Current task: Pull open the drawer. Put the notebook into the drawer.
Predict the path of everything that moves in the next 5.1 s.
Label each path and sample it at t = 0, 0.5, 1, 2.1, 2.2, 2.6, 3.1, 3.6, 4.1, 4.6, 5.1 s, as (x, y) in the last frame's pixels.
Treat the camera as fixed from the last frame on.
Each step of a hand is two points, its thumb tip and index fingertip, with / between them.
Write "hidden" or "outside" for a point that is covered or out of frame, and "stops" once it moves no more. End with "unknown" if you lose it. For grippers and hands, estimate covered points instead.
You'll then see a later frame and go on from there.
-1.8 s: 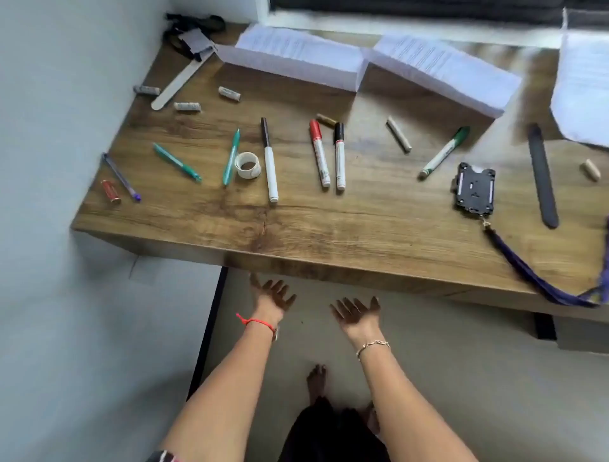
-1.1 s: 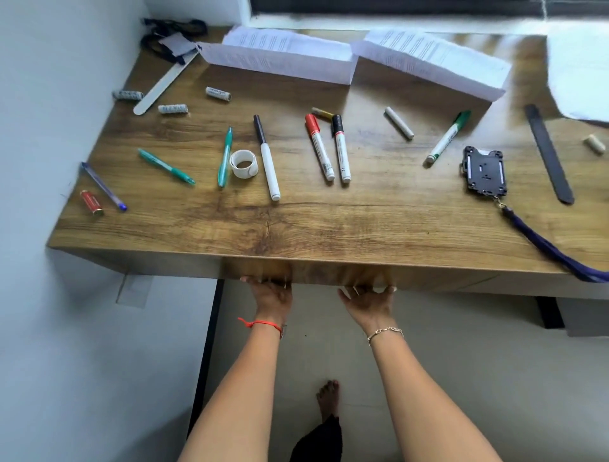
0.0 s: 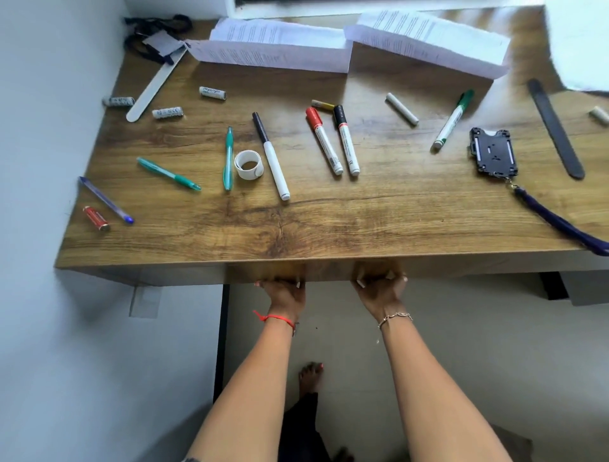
wooden drawer: (290, 271) (306, 316) (307, 382) (307, 390) (302, 391) (291, 363) stops
left hand: (263, 272)/(282, 259) (257, 396)/(286, 386) outside outside outside outside outside outside outside outside outside
right hand: (394, 269)/(377, 261) (416, 381)/(396, 392) outside outside outside outside outside outside outside outside outside

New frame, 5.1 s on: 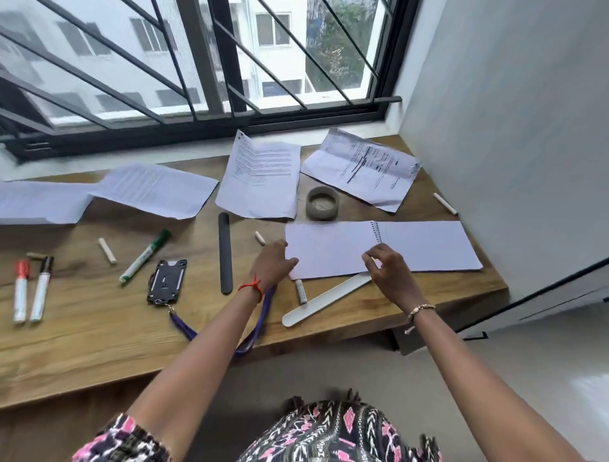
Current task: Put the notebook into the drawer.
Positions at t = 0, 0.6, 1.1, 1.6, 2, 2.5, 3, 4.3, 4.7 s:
black spiral notebook with red label: (379, 247) (379, 246) (384, 242) (423, 240) (429, 244) (420, 248) (413, 226) (144, 395) outside
left hand: (296, 259)/(287, 249) (296, 245)/(292, 245) (335, 203)/(335, 208) (444, 183)/(436, 194) (406, 231)/(400, 230) (393, 237)/(396, 231) (386, 224)/(373, 201) outside/(62, 427) outside
right hand: (365, 257)/(363, 260) (376, 253)/(375, 243) (386, 247)/(383, 244) (458, 202)/(441, 210) (474, 245)/(473, 248) (467, 255)/(472, 256) (451, 215)/(461, 199) (156, 402)/(144, 394) outside

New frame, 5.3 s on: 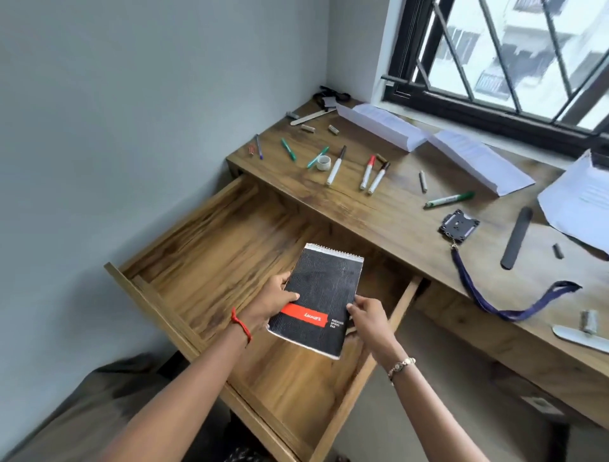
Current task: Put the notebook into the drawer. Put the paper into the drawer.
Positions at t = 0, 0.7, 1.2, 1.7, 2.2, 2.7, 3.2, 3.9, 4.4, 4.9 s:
black spiral notebook with red label: (318, 300) (264, 246) (258, 234) (250, 225) stops
left hand: (291, 301)/(300, 280) (234, 232)/(236, 212) (239, 220)/(238, 204) (281, 203)/(283, 206) (417, 266)/(417, 264) (534, 298)/(530, 289) outside/(605, 259) outside outside outside
right hand: (350, 306)/(337, 305) (257, 246)/(259, 240) (247, 233)/(249, 228) (304, 246)/(307, 247) (452, 317)/(442, 313) (587, 380)/(574, 368) outside outside outside outside

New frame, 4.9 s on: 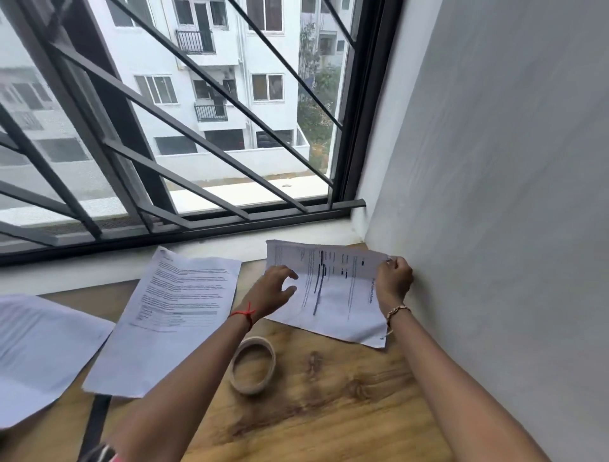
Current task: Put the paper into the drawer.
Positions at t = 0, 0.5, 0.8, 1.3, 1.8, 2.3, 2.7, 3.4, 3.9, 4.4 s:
printed sheet with blacked-out lines: (325, 291) (316, 264) (287, 238) (231, 247) (195, 294) (193, 328) (192, 327) (170, 301) (124, 320) (76, 322)
white printed sheet: (169, 319) (169, 319) (169, 319) (169, 319) (169, 319) (169, 319) (160, 323) (139, 332) (85, 364) hidden
left hand: (295, 285)/(296, 275) (296, 229)/(293, 221) (254, 212)/(255, 217) (174, 218)/(179, 235) (145, 268)/(147, 272) (146, 304)/(135, 295) (134, 315)/(139, 314) (98, 295)/(104, 288) (11, 355)/(9, 353) outside
right hand: (388, 266)/(381, 264) (357, 211)/(350, 208) (324, 209)/(358, 167) (252, 248)/(267, 238) (229, 292)/(230, 280) (214, 313)/(218, 304) (217, 313)/(220, 306) (187, 308)/(195, 306) (144, 322)/(137, 291) (83, 310)/(72, 291)

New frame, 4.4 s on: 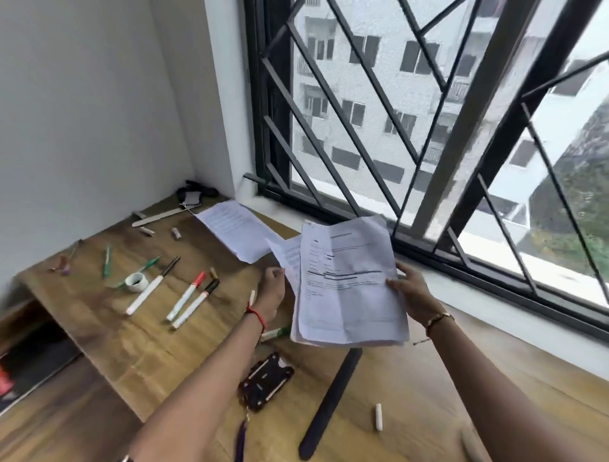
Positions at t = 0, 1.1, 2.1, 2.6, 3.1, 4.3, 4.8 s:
printed sheet with blacked-out lines: (349, 283) (309, 264) (289, 246) (292, 264) (288, 263) (500, 446) (502, 456)
creased printed sheet: (288, 257) (317, 285) hidden hidden hidden hidden hidden
creased printed sheet: (238, 230) (238, 230) (245, 249) (264, 257) (255, 257) hidden hidden
left hand: (284, 267)/(287, 275) (272, 257)/(276, 240) (240, 258)/(222, 232) (246, 267)/(253, 234) (246, 259)/(249, 259) (423, 435)/(443, 403) (411, 453)/(439, 429)
right hand: (386, 285)/(382, 266) (324, 253)/(330, 260) (305, 237)/(309, 237) (302, 252)/(306, 261) (310, 262)/(319, 254) outside outside

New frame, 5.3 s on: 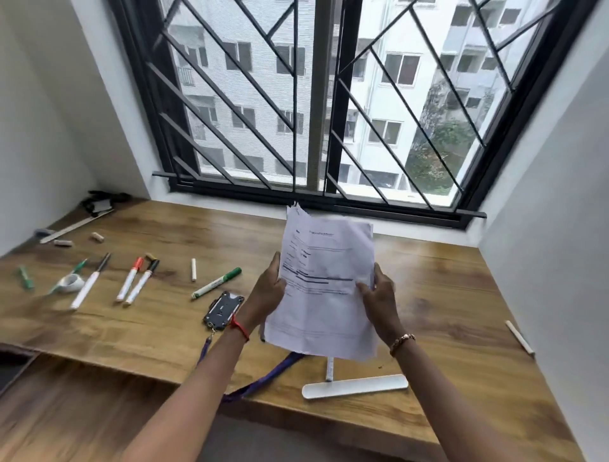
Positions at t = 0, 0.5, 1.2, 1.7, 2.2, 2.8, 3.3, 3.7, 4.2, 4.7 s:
printed sheet with blacked-out lines: (323, 284) (243, 319) (120, 407) outside outside outside (13, 460) (42, 445) (38, 450) (59, 416)
left hand: (282, 281)/(291, 252) (203, 314)/(207, 283) (64, 405)/(76, 361) outside/(1, 436) outside outside (19, 400)/(52, 389) (32, 399)/(54, 370) (11, 420)/outside (26, 385)/(25, 351)
right hand: (358, 281)/(366, 269) (291, 307)/(284, 310) (179, 388)/(175, 371) (115, 452)/(114, 437) outside outside (75, 449)/(122, 419) (122, 423)/(133, 415) (117, 427)/(128, 435) (125, 405)/(135, 408)

